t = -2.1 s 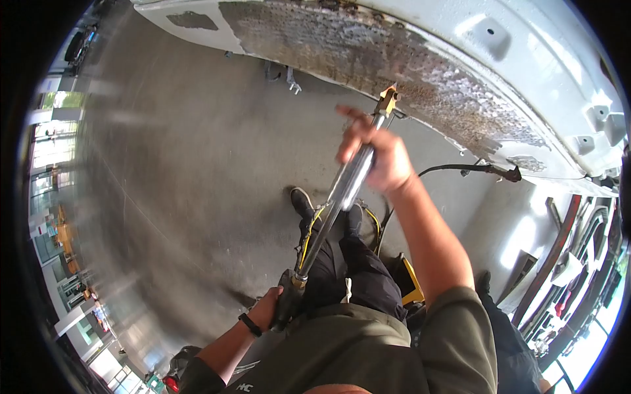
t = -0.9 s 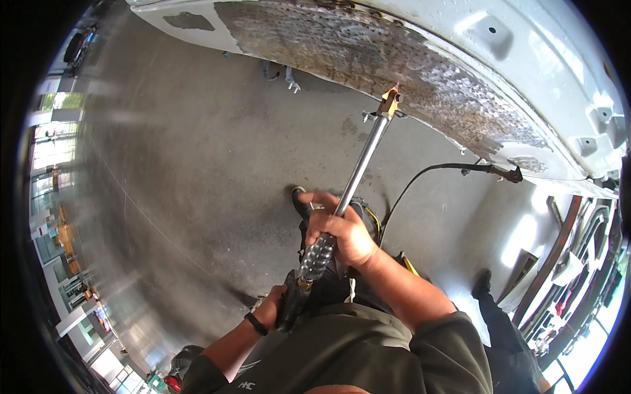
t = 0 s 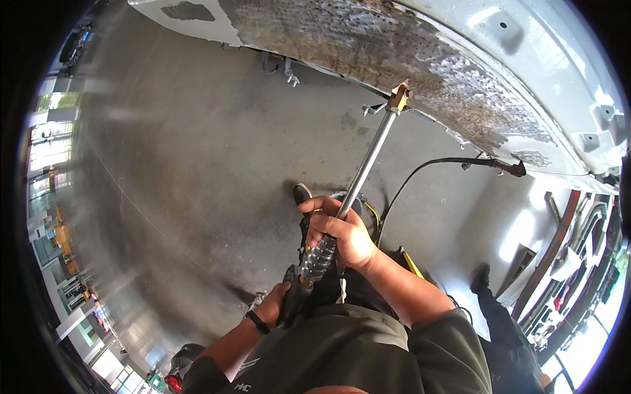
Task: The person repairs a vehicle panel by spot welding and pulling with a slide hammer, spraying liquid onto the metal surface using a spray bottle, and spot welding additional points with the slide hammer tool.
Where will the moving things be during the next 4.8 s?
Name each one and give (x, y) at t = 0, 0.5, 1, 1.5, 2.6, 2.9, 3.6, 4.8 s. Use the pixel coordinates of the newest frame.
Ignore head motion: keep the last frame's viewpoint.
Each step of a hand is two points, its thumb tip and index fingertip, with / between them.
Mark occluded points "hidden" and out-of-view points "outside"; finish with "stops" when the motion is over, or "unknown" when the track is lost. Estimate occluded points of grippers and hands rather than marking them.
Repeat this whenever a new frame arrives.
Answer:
slide hammer spot welding gun: (344, 209) (347, 204) (350, 226) (336, 201) (321, 213) (322, 192) stops
left hand: (286, 277)/(303, 291) (287, 280)/(304, 294) (287, 291)/(303, 300) (283, 277)/(300, 291) (267, 280)/(277, 293) (268, 264)/(280, 280) (264, 273)/(276, 287) (262, 267)/(278, 282)
right hand: (316, 220)/(304, 210) (329, 212)/(311, 192) (318, 246)/(306, 230) (307, 217)/(296, 206) (282, 230)/(272, 215) (289, 202)/(281, 189) (344, 104)/(331, 94) (316, 157)/(312, 128)

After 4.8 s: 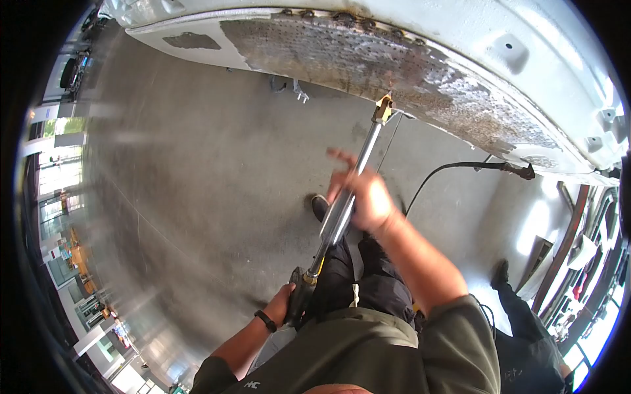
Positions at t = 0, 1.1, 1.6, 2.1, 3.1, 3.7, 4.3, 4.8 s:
slide hammer spot welding gun: (340, 210) (345, 209) (343, 234) (347, 211) (353, 233) (349, 211) (338, 242) (345, 216)
left hand: (290, 283)/(305, 297) (297, 283)/(311, 298) (296, 293)/(310, 305) (302, 281)/(317, 293) (300, 298)/(313, 307) (300, 289)/(312, 303) (283, 307)/(298, 325) (294, 288)/(309, 304)
right hand: (338, 182)/(331, 154) (325, 221)/(314, 210) (315, 254)/(310, 248) (321, 225)/(316, 222) (328, 245)/(321, 239) (325, 229)/(316, 222) (314, 264)/(304, 257) (322, 228)/(314, 223)

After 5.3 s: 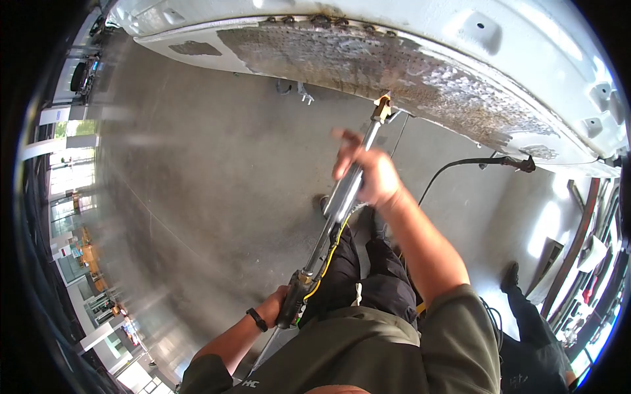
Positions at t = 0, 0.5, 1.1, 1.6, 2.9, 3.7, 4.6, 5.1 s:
slide hammer spot welding gun: (338, 207) (339, 216) (334, 202) (323, 222) (327, 221) (332, 237) (334, 213) (333, 226)
left hand: (289, 287)/(301, 301) (279, 275)/(293, 288) (279, 275)/(290, 291) (270, 297)/(284, 312) (281, 294)/(296, 310) (279, 303)/(290, 317) (292, 294)/(303, 305) (284, 299)/(297, 310)
right hand: (347, 153)/(335, 139) (307, 222)/(300, 212) (303, 211)/(295, 198) (300, 225)/(290, 216) (341, 152)/(326, 148) (300, 248)/(292, 243) (311, 219)/(300, 214) (312, 226)/(303, 223)

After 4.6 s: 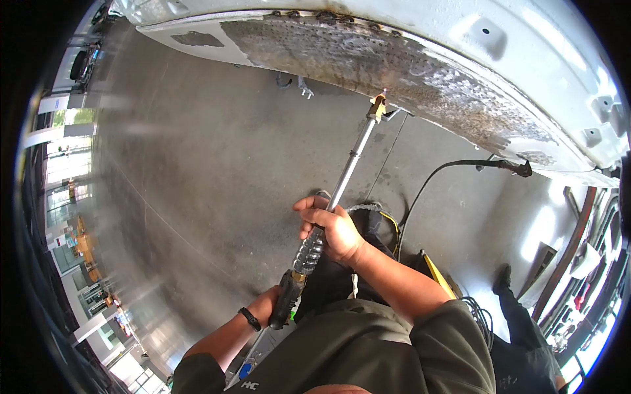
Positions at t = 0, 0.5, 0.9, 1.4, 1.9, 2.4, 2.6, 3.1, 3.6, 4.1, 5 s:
slide hammer spot welding gun: (330, 208) (329, 221) (336, 214) (334, 209) (333, 237) (342, 210) (342, 207) (342, 229) (345, 212) (342, 217) (348, 213)
left hand: (286, 288)/(297, 299) (278, 293)/(290, 303) (289, 289)/(301, 298) (286, 286)/(300, 301) (280, 299)/(292, 314) (292, 277)/(304, 294) (292, 279)/(306, 294) (294, 298)/(306, 308) (297, 288)/(309, 301) (292, 291)/(305, 307) (301, 294)/(310, 302)
right hand: (307, 213)/(297, 208) (309, 220)/(300, 217) (310, 218)/(305, 215) (317, 212)/(306, 197) (301, 253)/(291, 244) (320, 216)/(308, 205) (326, 214)/(315, 196) (316, 242)/(308, 235) (321, 220)/(313, 214) (363, 132)/(349, 125) (321, 224)/(313, 218)

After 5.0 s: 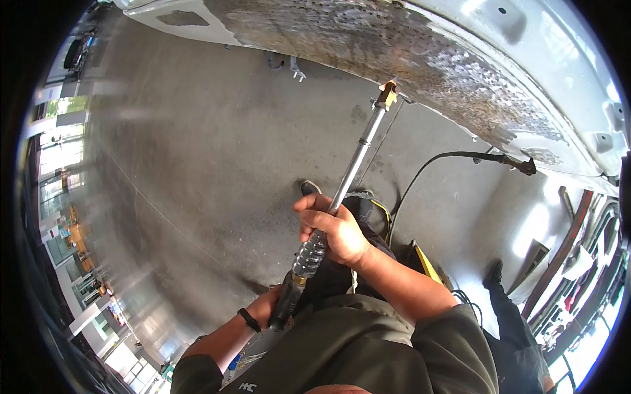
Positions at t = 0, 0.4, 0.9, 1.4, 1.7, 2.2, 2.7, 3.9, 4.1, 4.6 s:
slide hammer spot welding gun: (336, 203) (335, 202) (329, 230) (337, 203) (333, 203) (328, 225) (323, 202) (314, 199) (314, 196) (317, 200)
left hand: (286, 288)/(295, 296) (284, 284)/(294, 297) (275, 300)/(288, 310) (280, 279)/(294, 296) (276, 280)/(293, 297) (267, 291)/(282, 305) (269, 285)/(280, 294) (259, 275)/(271, 291) (259, 274)/(271, 291) (265, 277)/(276, 295)
right hand: (306, 216)/(298, 208) (312, 212)/(299, 201) (294, 252)/(285, 248) (305, 215)/(297, 209) (319, 200)/(305, 181) (298, 235)/(284, 221) (295, 213)/(282, 201) (281, 211)/(271, 200) (282, 208)/(271, 198) (338, 126)/(323, 113)

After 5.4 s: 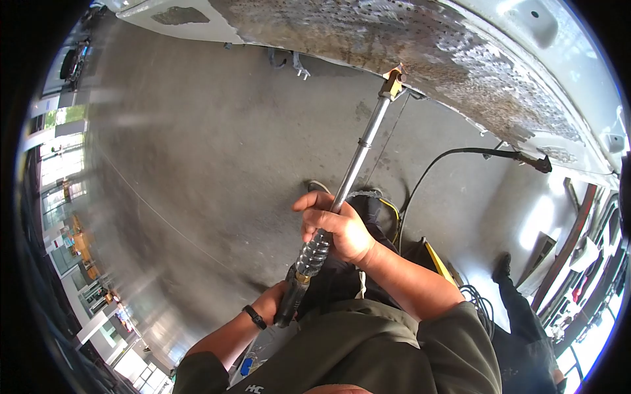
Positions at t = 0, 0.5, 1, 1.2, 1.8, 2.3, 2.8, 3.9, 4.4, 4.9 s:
slide hammer spot welding gun: (341, 196) (343, 199) (345, 196) (345, 195) (340, 204) (341, 196) (328, 198) (315, 196) (296, 211) (303, 194)
left hand: (283, 276)/(300, 293) (287, 280)/(302, 295) (293, 275)/(307, 292) (292, 278)/(305, 295) (283, 282)/(300, 299) (289, 276)/(300, 293) (268, 285)/(283, 300) (253, 281)/(265, 300) (224, 295)/(240, 314) (232, 284)/(251, 303)
right hand: (310, 217)/(297, 208) (348, 172)/(327, 157) (314, 217)/(300, 203) (313, 217)/(299, 203) (310, 225)/(296, 211) (306, 215)/(294, 204) (339, 144)/(320, 123) (293, 207)/(278, 189) (265, 218)/(254, 205) (272, 203)/(259, 192)

